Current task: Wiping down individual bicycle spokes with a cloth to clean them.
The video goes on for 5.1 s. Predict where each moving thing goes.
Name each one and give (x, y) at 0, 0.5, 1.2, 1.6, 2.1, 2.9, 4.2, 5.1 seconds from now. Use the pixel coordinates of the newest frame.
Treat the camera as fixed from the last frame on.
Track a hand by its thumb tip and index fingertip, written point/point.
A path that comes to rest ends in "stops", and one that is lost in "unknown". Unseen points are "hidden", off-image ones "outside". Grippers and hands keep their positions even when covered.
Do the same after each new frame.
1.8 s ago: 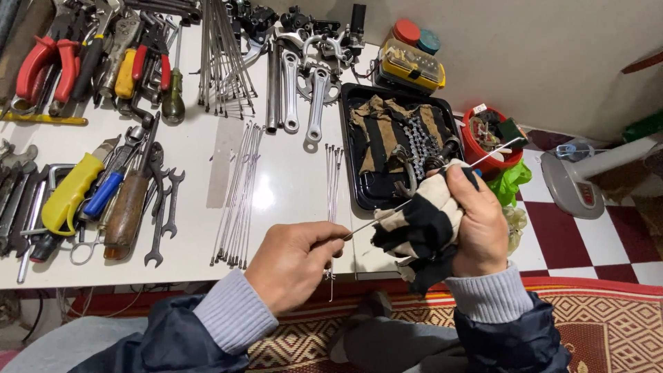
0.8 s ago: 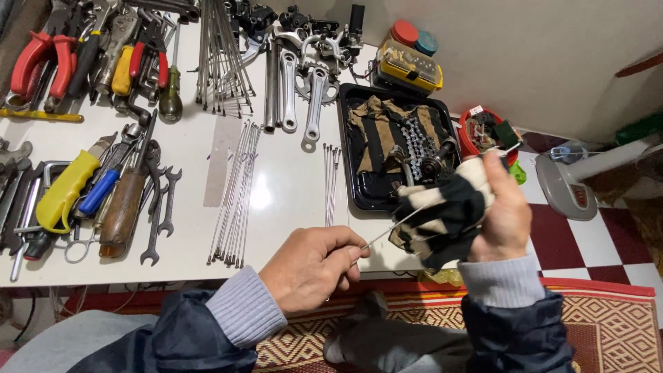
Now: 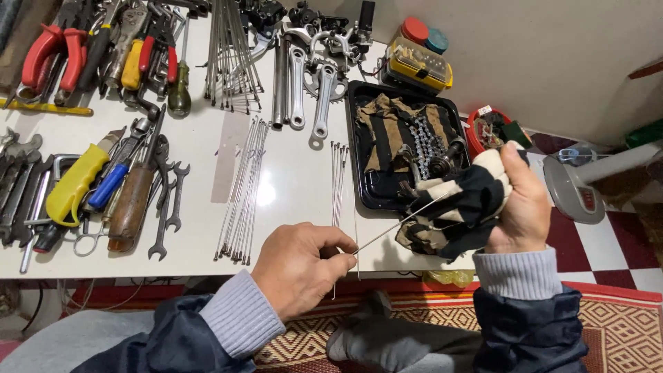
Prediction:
black and cream striped cloth: (458, 209) (388, 240) (427, 227) (433, 227) (425, 230) (439, 232) (444, 230) (414, 229)
silver bicycle spoke: (431, 202) (426, 165) (400, 194) (242, 189) (240, 178) hidden hidden hidden
silver bicycle spoke: hidden hidden hidden hidden hidden hidden (327, 205) (373, 178)
left hand: (346, 260)/(352, 252) (356, 247)/(355, 235) (324, 275)/(325, 267) (229, 251)/(227, 247) (223, 240)/(215, 238) (316, 259)/(298, 265) (324, 238)/(323, 242) (361, 243)/(357, 237)
right hand: (514, 144)/(496, 158) (381, 190)/(380, 195) (439, 174)/(424, 176) (436, 181)/(423, 181) (428, 184)/(418, 187) (449, 186)/(436, 185) (465, 182)/(452, 187) (452, 171)/(440, 187)

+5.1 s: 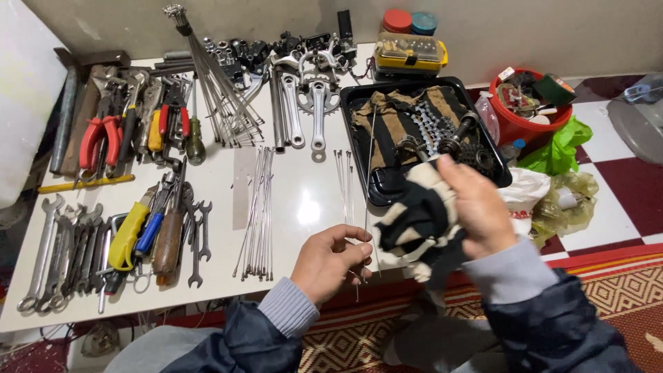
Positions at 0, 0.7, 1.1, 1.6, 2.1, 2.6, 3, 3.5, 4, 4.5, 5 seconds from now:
black and cream striped cloth: (420, 223) (414, 234) (468, 200) (424, 228) (431, 224) (475, 197) (401, 249) (467, 201) (429, 224) (413, 234) (467, 198)
silver bicycle spoke: (369, 181) (419, 166) (439, 196) (435, 163) (433, 176) (435, 197) (411, 171) (438, 201) (432, 169) (420, 175) (436, 196)
left hand: (368, 246)/(367, 240) (381, 251)/(391, 238) (388, 270)/(398, 261) (382, 246)/(393, 239) (385, 260)/(390, 249) (385, 266)/(386, 257) (377, 251)/(379, 243) (389, 275)/(394, 269) (381, 258)/(390, 254) (380, 258)/(385, 250) (385, 270)/(392, 265)
right hand: (444, 156)/(437, 175) (406, 197)/(398, 194) (479, 149)/(468, 146) (415, 192)/(405, 189) (432, 185)/(423, 180) (489, 146)/(478, 142) (389, 219)/(380, 212) (482, 149)/(473, 144) (423, 188)/(410, 179) (405, 202)/(394, 199) (484, 145)/(473, 141)

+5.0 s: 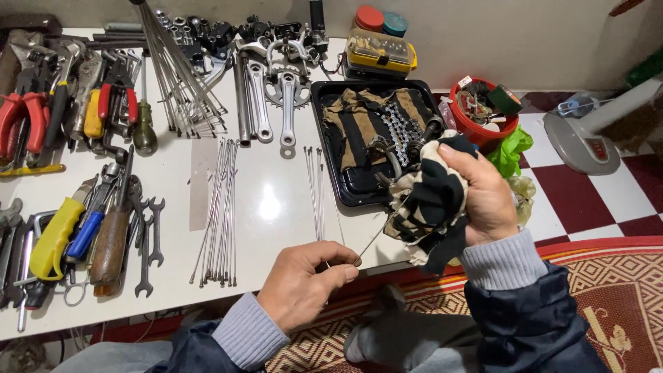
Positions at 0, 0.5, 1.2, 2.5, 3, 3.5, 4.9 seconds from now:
black and cream striped cloth: (431, 202) (389, 234) (369, 244) (400, 224) (361, 257) (360, 229) (385, 229)
silver bicycle spoke: (402, 199) (392, 170) (374, 175) (393, 190) (334, 201) (342, 230) (384, 187)
left hand: (351, 274)/(356, 268) (347, 263)/(356, 259) (339, 258)/(349, 249) (354, 274)/(356, 273) (328, 210)/(325, 199) (332, 232)/(341, 239) (339, 258)/(342, 246)
right hand: (449, 151)/(439, 147) (378, 208)/(369, 204) (359, 216)/(350, 213) (397, 181)/(388, 179) (343, 243)/(346, 245) (358, 226)/(350, 215) (387, 184)/(377, 182)

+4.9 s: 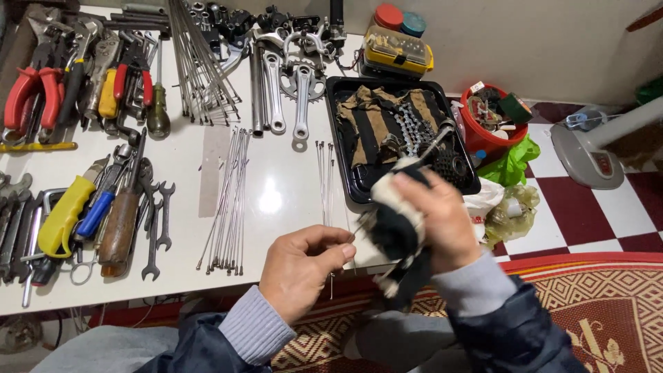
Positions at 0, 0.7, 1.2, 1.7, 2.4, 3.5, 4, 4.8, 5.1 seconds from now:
black and cream striped cloth: (398, 228) (402, 226) (431, 208) (385, 237) (388, 242) (424, 209) (387, 251) (392, 241) (391, 240)
silver bicycle spoke: (399, 186) (397, 189) (405, 194) (401, 171) (395, 176) (400, 197) (378, 186) (215, 196) (215, 197)
left hand: (349, 255)/(353, 242) (344, 250)/(348, 243) (350, 258)/(353, 253) (346, 244)/(349, 243) (348, 247)/(355, 245) (351, 265)/(353, 254) (339, 256)/(334, 245) (211, 227)/(210, 225) (213, 226)/(212, 225)
right hand: (402, 184)/(391, 181) (406, 183)/(396, 179) (448, 154)/(434, 154) (378, 202)/(370, 196) (378, 206)/(368, 202) (439, 157)/(427, 156) (364, 219)/(372, 225) (376, 214)/(367, 215) (377, 215)/(368, 215)

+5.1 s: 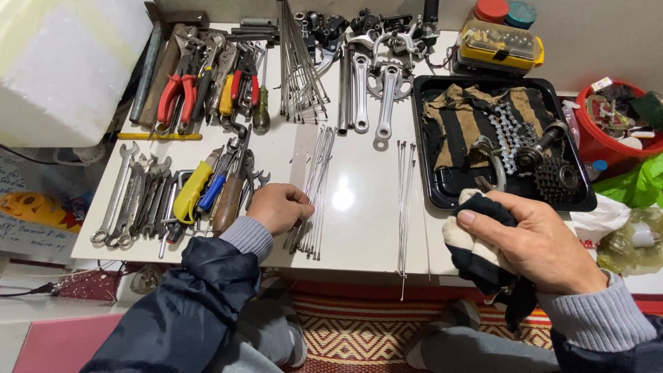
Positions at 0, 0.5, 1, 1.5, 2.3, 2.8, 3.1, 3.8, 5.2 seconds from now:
black and cream striped cloth: (485, 249) (486, 253) (516, 242) (523, 244) (521, 245) (492, 254) (471, 259) (484, 250) (581, 217)
silver bicycle spoke: (426, 226) (426, 226) (426, 226) (426, 226) (433, 223) (459, 202) (497, 179) (537, 169) (546, 215)
left hand: (307, 212)/(306, 211) (307, 211)/(303, 211) (368, 233)/(356, 234) (447, 277)/(417, 264) (436, 282)/(437, 267) (435, 283)/(441, 283) (430, 269)/(449, 267) (452, 259)/(461, 246) (448, 286)/(451, 278)
right hand: (471, 220)/(460, 219) (475, 220)/(465, 222) (505, 208)/(495, 212) (512, 213)/(503, 220) (511, 217)/(509, 230) (482, 219)/(474, 225) (461, 227)/(450, 220) (481, 220)/(472, 201) (655, 157)/(633, 161)

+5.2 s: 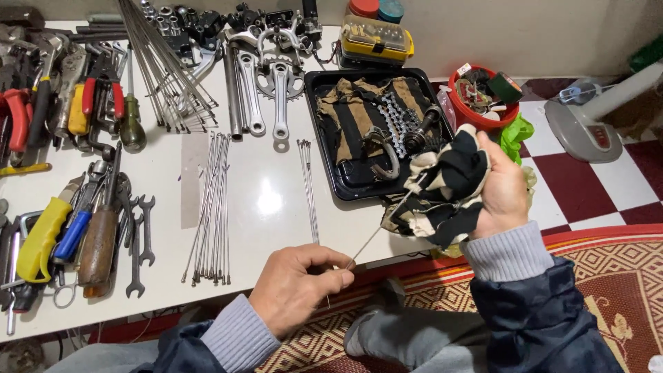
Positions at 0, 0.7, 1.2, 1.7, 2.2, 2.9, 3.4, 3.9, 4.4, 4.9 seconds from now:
black and cream striped cloth: (443, 192) (398, 218) (381, 210) (374, 227) (415, 193) (403, 195) (405, 195) (443, 168) (396, 205) (429, 169)
silver bicycle spoke: (402, 202) (392, 185) (380, 141) (359, 124) (369, 117) (410, 158) (405, 177) (422, 183) (407, 156) (418, 171)
left hand: (347, 281)/(350, 272) (346, 270)/(349, 263) (361, 239)/(358, 229) (353, 218)/(350, 212) (357, 220)/(357, 213) (369, 242)/(372, 236) (356, 253)/(358, 248) (360, 255)/(362, 248) (360, 240)/(364, 236) (358, 249)/(372, 250)
right hand: (483, 134)/(470, 139) (408, 158)/(387, 164) (388, 169)/(373, 165) (381, 198)/(375, 164) (415, 178)/(424, 162) (388, 175)/(409, 157) (410, 169)/(421, 154) (466, 124)/(490, 113) (425, 187)/(414, 169) (457, 130)/(453, 128)

